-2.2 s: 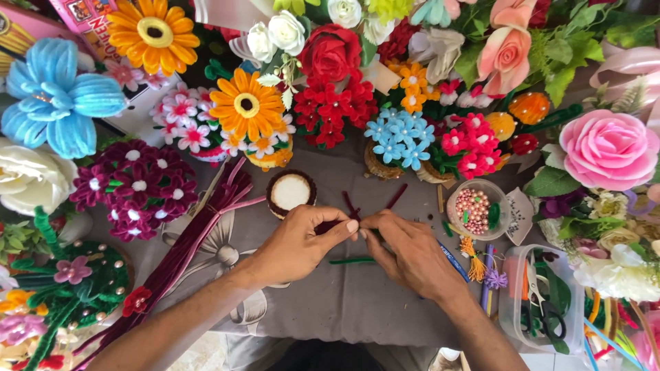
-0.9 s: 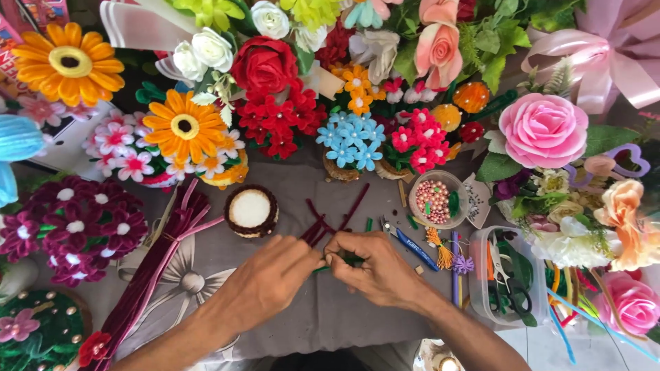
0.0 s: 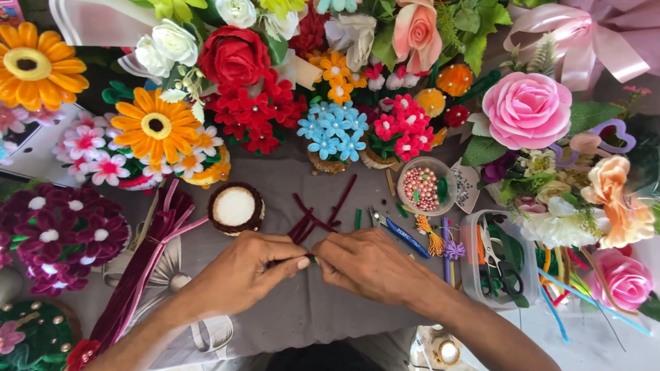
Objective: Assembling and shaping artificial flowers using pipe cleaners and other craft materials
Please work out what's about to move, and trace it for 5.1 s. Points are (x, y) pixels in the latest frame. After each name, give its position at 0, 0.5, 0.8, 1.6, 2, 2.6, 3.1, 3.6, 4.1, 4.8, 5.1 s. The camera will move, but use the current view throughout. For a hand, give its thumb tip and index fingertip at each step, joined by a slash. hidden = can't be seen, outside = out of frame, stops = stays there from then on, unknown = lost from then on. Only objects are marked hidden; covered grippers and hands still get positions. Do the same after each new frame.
maroon pipe cleaner flower with green stem: (308, 259) (314, 257) (305, 249) (308, 238) (309, 248) (295, 252) (300, 251) (292, 251) stops
left hand: (306, 262)/(300, 276) (295, 260)/(305, 251) (297, 246)/(297, 272) (302, 247)/(303, 253) (298, 258)/(297, 266) (302, 249)/(305, 261) (300, 253)/(302, 265) (295, 257)/(304, 262) (295, 251)/(308, 253) (293, 247)/(294, 263) (298, 250)/(306, 254)
right hand: (320, 257)/(326, 261) (320, 255)/(325, 270) (316, 251)/(326, 254) (311, 240)/(313, 250) (320, 257)/(320, 268) (315, 247)/(302, 245) (311, 251)/(304, 247) (309, 254)/(316, 255) (312, 248)/(312, 256) (316, 246)/(305, 231) (310, 246)/(299, 247)

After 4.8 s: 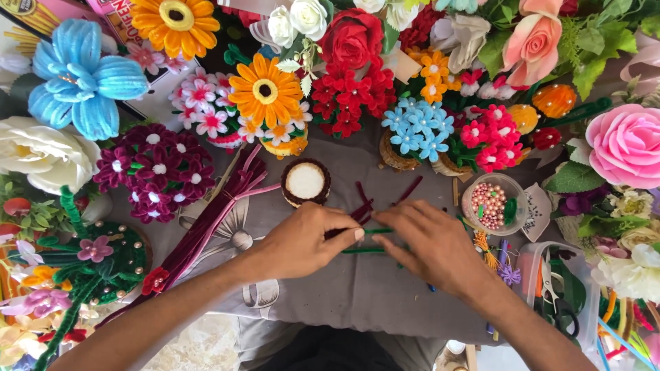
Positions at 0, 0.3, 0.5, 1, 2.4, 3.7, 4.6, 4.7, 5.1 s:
maroon pipe cleaner flower with green stem: (356, 233) (362, 231) (360, 234) (367, 232) (363, 233) (368, 204) (396, 192) (396, 196) (392, 202)
left hand: (359, 231)/(357, 246) (362, 235)/(369, 241) (363, 235)/(370, 243) (364, 234)/(371, 240) (363, 234)/(367, 246) (373, 229)/(371, 199) (395, 203)/(398, 199) (392, 204)/(395, 205) (389, 211)/(393, 215)
right hand: (379, 235)/(372, 219) (381, 233)/(369, 232) (379, 239)/(371, 235) (375, 229)/(370, 237) (381, 242)/(368, 232) (383, 214)/(376, 217) (406, 187)/(401, 183) (407, 187)/(400, 196) (404, 190)/(397, 197)

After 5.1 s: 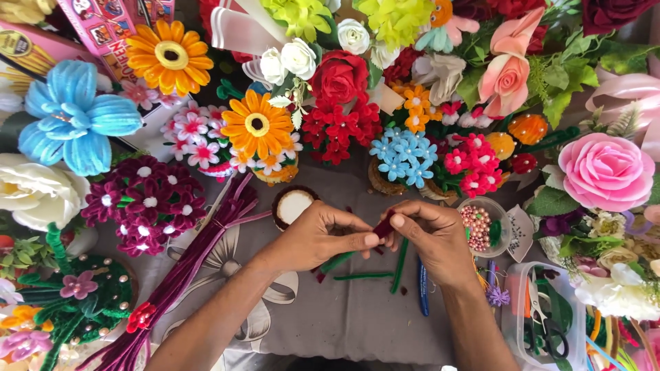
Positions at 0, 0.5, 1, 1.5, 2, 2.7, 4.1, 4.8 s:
maroon pipe cleaner flower with green stem: (382, 229) (375, 217) (377, 217) (379, 216) (377, 216) (383, 219) stops
left hand: (380, 238)/(384, 241) (378, 232)/(376, 226) (376, 230)/(375, 227) (377, 233)/(379, 221) (375, 231)/(373, 226) (376, 232)/(382, 225) (372, 223)/(379, 224) (377, 223)/(381, 222)
right hand: (393, 216)/(387, 223) (383, 219)/(389, 210) (381, 218)/(397, 190) (387, 212)/(393, 198) (390, 212)/(395, 200) (398, 205)/(398, 202) (389, 214)/(389, 211) (395, 209)/(389, 207)

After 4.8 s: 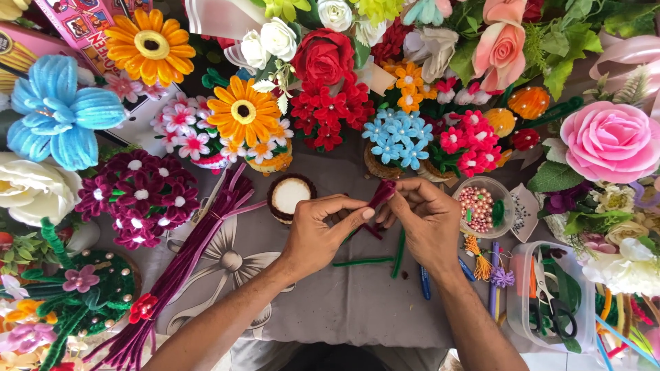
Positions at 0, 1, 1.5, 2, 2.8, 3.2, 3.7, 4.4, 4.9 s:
maroon pipe cleaner flower with green stem: (379, 198) (369, 190) (379, 198) (376, 196) (361, 195) (370, 210) (376, 215) (373, 221) (380, 279)
left hand: (371, 207)/(375, 206) (364, 201)/(369, 201) (368, 209)/(373, 208) (364, 205)/(369, 206) (359, 197)/(364, 200) (366, 213)/(371, 215) (369, 220)/(373, 221) (370, 223)/(372, 229) (373, 277)/(370, 281)
right hand: (390, 192)/(384, 190) (389, 192)/(384, 198) (392, 197)/(399, 192) (396, 199)/(396, 199) (378, 216)/(382, 223) (412, 236)/(417, 222) (396, 200)/(396, 195) (396, 206)/(395, 202) (386, 243)/(386, 249)

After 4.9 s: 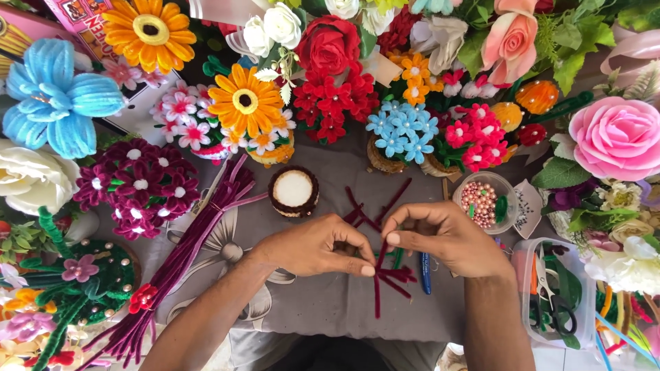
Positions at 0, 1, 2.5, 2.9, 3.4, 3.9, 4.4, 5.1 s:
maroon pipe cleaner flower with green stem: (383, 273) (378, 232) (369, 204) (380, 211) (387, 218) (379, 223) (382, 210) (388, 213)
left hand: (376, 271)/(373, 276) (377, 238)/(372, 244) (362, 207)/(366, 214) (373, 217)/(376, 217) (379, 224)/(384, 222) (381, 231)/(367, 243) (373, 216)/(377, 207) (369, 223)/(385, 211)
right hand: (390, 238)/(390, 244) (403, 217)/(398, 214) (397, 236)/(406, 231) (422, 219)/(430, 201) (403, 216)/(409, 215) (383, 235)/(381, 224) (415, 217)/(416, 227) (397, 216)/(394, 216)

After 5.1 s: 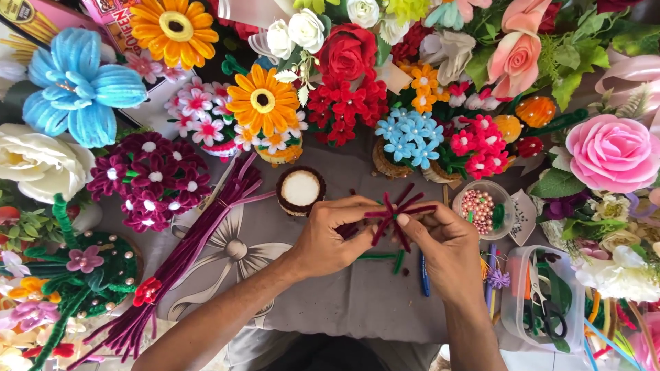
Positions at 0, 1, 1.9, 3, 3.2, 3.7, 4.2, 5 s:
maroon pipe cleaner flower with green stem: (394, 214) (382, 207) (376, 207) (376, 214) (375, 212) (375, 205) (377, 206) (379, 210)
left hand: (376, 224)/(392, 213) (381, 209)/(380, 201) (377, 207)/(379, 202) (377, 219)/(378, 210) (375, 215)/(376, 207) (375, 206)/(376, 203) (377, 208)/(377, 207) (378, 213)/(381, 208)
right hand: (402, 218)/(399, 218) (370, 225)/(370, 223) (383, 216)/(379, 212) (387, 217)/(387, 209) (386, 214)/(387, 207) (391, 210)/(392, 198) (396, 207)/(402, 198) (391, 209)/(397, 207)

